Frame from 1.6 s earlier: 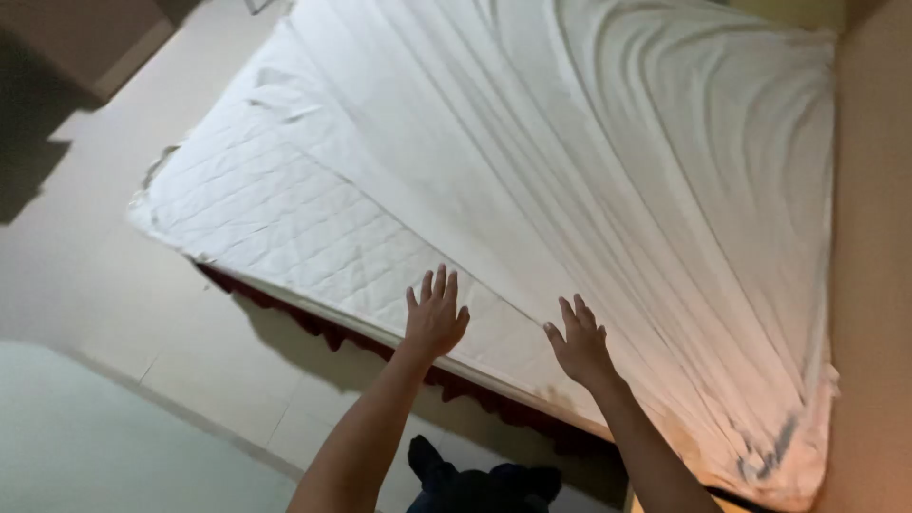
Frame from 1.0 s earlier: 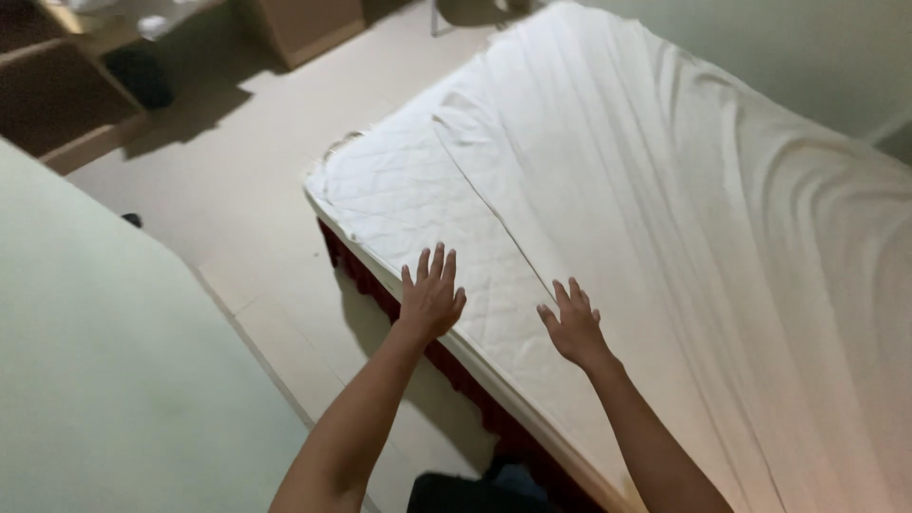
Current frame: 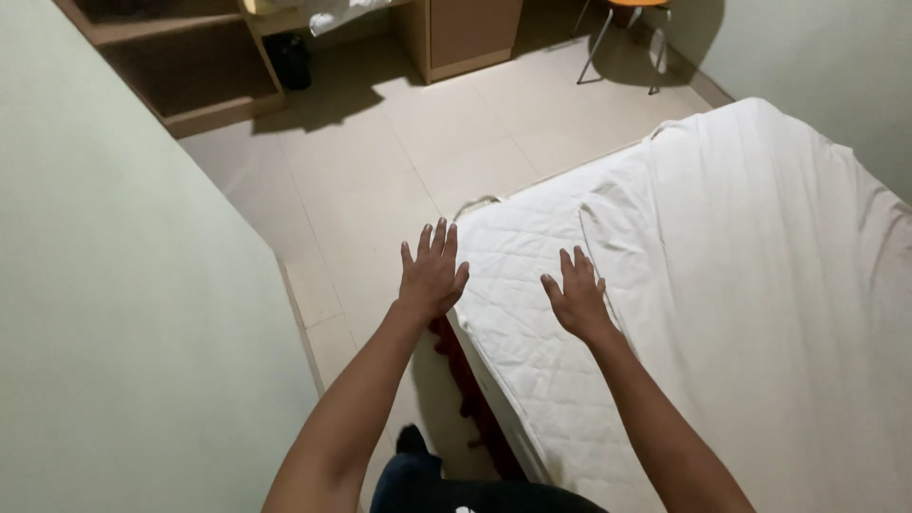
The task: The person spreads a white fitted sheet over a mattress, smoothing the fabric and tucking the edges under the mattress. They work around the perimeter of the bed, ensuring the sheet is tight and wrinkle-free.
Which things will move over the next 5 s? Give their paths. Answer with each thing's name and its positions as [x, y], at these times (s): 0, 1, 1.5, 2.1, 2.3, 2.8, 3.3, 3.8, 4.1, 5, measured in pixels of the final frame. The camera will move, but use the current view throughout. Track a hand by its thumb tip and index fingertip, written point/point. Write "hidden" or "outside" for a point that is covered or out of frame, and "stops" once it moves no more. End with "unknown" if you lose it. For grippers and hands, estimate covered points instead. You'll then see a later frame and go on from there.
white fitted sheet: [784, 313] [784, 313] [784, 313] [784, 313] [784, 313] [784, 313] [784, 313] [784, 313] [784, 313] [698, 248]
left hand: [465, 266]/[450, 227] [460, 179]/[468, 144] [490, 176]/[520, 151] [507, 181]/[541, 161] [504, 179]/[539, 162] [501, 174]/[534, 166] [519, 212]/[547, 203] [557, 220]/[584, 203] [557, 224]/[583, 209] [560, 216]/[569, 213]
right hand: [544, 280]/[565, 252] [520, 223]/[551, 205] [518, 232]/[558, 226] [515, 223]/[552, 230] [508, 219]/[544, 227] [497, 204]/[531, 208] [526, 227]/[554, 234] [558, 227]/[586, 231] [563, 231]/[589, 235] [574, 239]/[581, 234]

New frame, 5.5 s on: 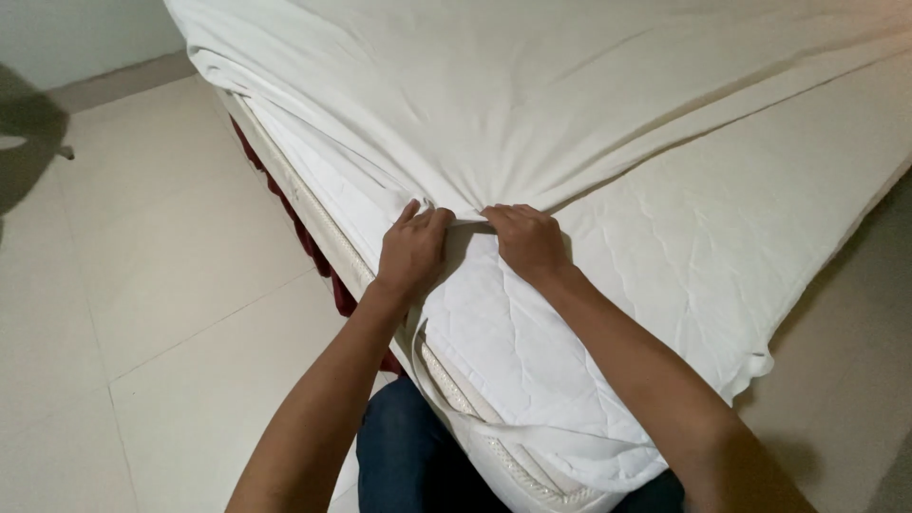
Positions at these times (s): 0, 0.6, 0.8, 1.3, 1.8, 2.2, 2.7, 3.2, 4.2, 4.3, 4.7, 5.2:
white fitted sheet: [513, 78] [513, 70] [501, 71] [509, 62] [507, 65] [511, 65] [502, 60] [509, 58] [514, 94] [518, 101] [514, 138] [511, 167]
left hand: [455, 236]/[449, 223] [467, 207]/[455, 189] [442, 168]/[448, 159] [476, 228]/[476, 192] [474, 206]/[477, 201] [464, 228]/[471, 219] [468, 170]/[478, 136] [498, 213]/[497, 184] [461, 232]/[465, 226] [466, 246]/[468, 238] [505, 293]/[511, 247] [496, 334]/[510, 298]
right hand: [503, 219]/[489, 210] [504, 187]/[491, 176] [502, 159]/[487, 146] [522, 209]/[504, 184] [526, 212]/[502, 199] [534, 229]/[500, 217] [519, 155]/[509, 147] [505, 202]/[512, 172] [521, 243]/[517, 215] [532, 254]/[521, 225] [515, 310]/[527, 263] [534, 349]/[525, 307]

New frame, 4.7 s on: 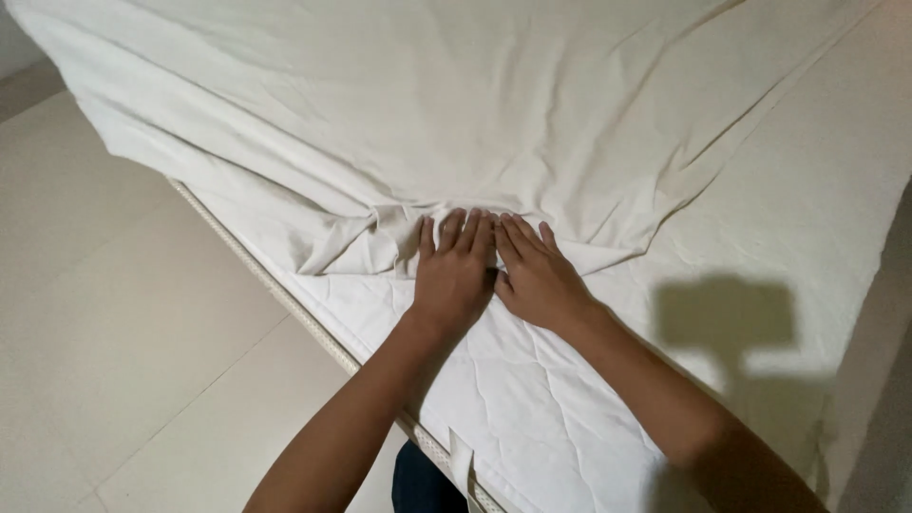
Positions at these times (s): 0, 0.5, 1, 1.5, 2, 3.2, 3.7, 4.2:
white fitted sheet: [456, 100] [459, 132] [447, 125] [458, 101] [453, 104] [447, 80] [430, 87] [422, 98]
left hand: [490, 262]/[484, 213] [492, 305]/[495, 266] [472, 284]/[491, 236] [462, 200]/[462, 168] [466, 224]/[471, 188] [482, 208]/[462, 152] [451, 218]/[462, 175] [471, 243]/[454, 193]
right hand: [502, 276]/[501, 226] [530, 308]/[510, 270] [535, 286]/[506, 254] [538, 216]/[521, 194] [515, 215]/[501, 199] [499, 198]/[478, 167] [506, 208]/[475, 174] [511, 229]/[482, 200]

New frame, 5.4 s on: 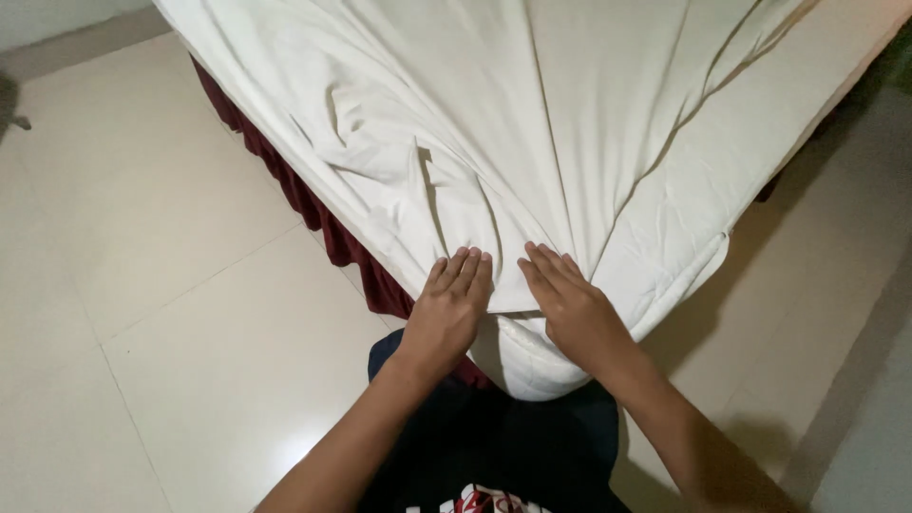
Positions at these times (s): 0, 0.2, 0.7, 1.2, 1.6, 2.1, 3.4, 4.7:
white fitted sheet: [484, 107] [492, 110] [495, 110] [478, 115] [467, 119] [474, 108] [464, 129] [468, 174]
left hand: [475, 291]/[484, 253] [488, 282]/[496, 244] [489, 256]/[502, 218] [499, 265]/[500, 227] [444, 233]/[442, 198] [400, 228]/[397, 187] [485, 308]/[492, 271] [488, 336]/[482, 298]
right hand: [558, 294]/[526, 262] [574, 279]/[540, 243] [573, 274]/[540, 247] [517, 270]/[508, 222] [529, 273]/[509, 232] [459, 256]/[441, 224] [502, 304]/[499, 248] [576, 363]/[555, 330]

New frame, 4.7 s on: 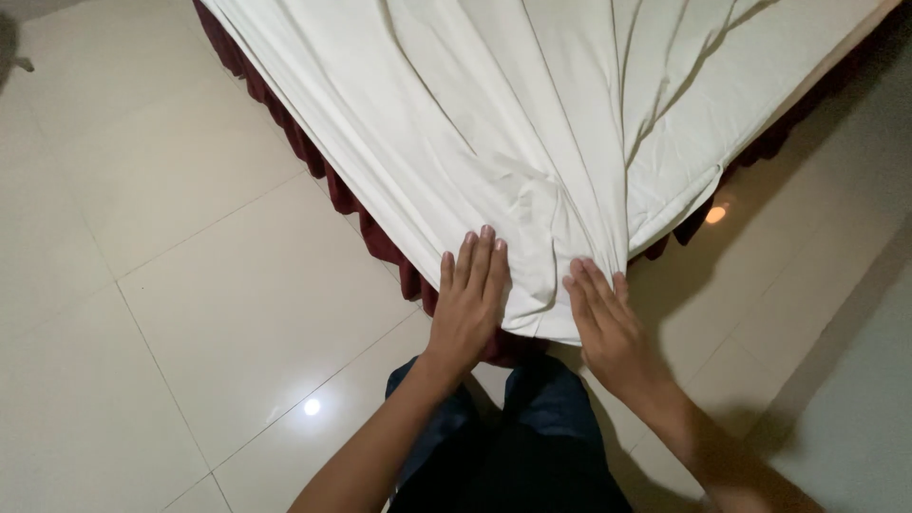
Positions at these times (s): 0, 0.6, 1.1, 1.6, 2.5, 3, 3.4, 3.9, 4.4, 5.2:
white fitted sheet: [484, 107] [484, 121] [491, 132] [494, 138] [478, 202] [462, 255] [476, 253] [468, 245] [469, 238] [475, 222]
left hand: [499, 282]/[495, 242] [491, 295]/[482, 256] [513, 333]/[508, 298] [508, 308]/[511, 274] [494, 293]/[499, 277] [485, 304]/[493, 295] [475, 328]/[480, 317] [487, 342]/[485, 305] [483, 325]/[484, 300] [461, 276]/[469, 265]
right hand: [589, 309]/[570, 276] [571, 314]/[583, 282] [576, 328]/[580, 288] [572, 292]/[584, 268] [553, 305]/[550, 284] [548, 328]/[521, 308] [533, 337]/[508, 325] [521, 340]/[523, 326] [552, 308]/[556, 303] [572, 324]/[555, 297]

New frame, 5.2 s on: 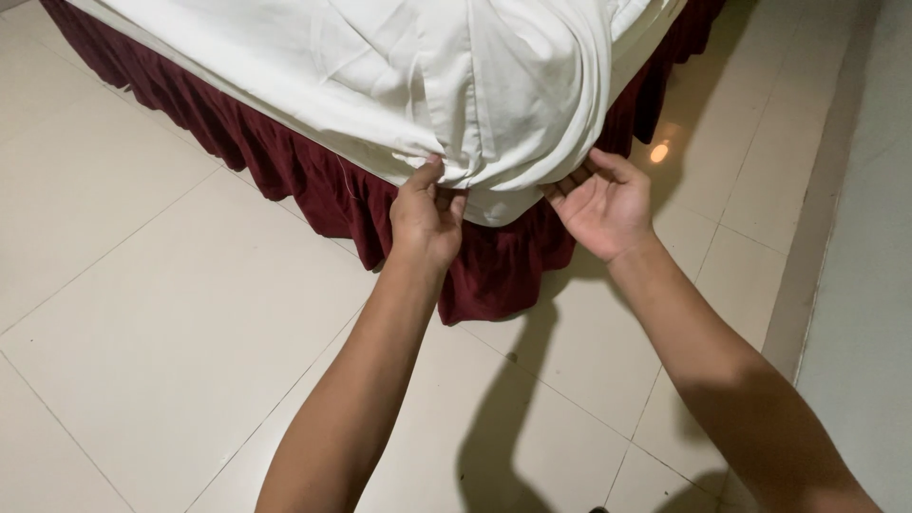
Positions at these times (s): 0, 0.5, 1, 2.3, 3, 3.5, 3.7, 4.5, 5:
white fitted sheet: [435, 64] [435, 62] [434, 71] [421, 83] [437, 98] [453, 101] [460, 98] [446, 107] [454, 111]
left hand: [437, 161]/[442, 155] [438, 174]/[442, 167] [472, 205]/[479, 178] [461, 165]/[469, 154] [495, 243]/[500, 221] [501, 262]/[506, 235] [504, 264]/[509, 233] [522, 241]/[531, 212] [519, 242]/[534, 212]
right hand: [596, 150]/[562, 135] [580, 153]/[565, 140] [546, 197]/[542, 185] [544, 149]/[518, 133] [551, 214]/[539, 203] [571, 211]/[544, 200] [580, 225]/[553, 201] [554, 206]/[549, 205] [584, 210]/[576, 215]

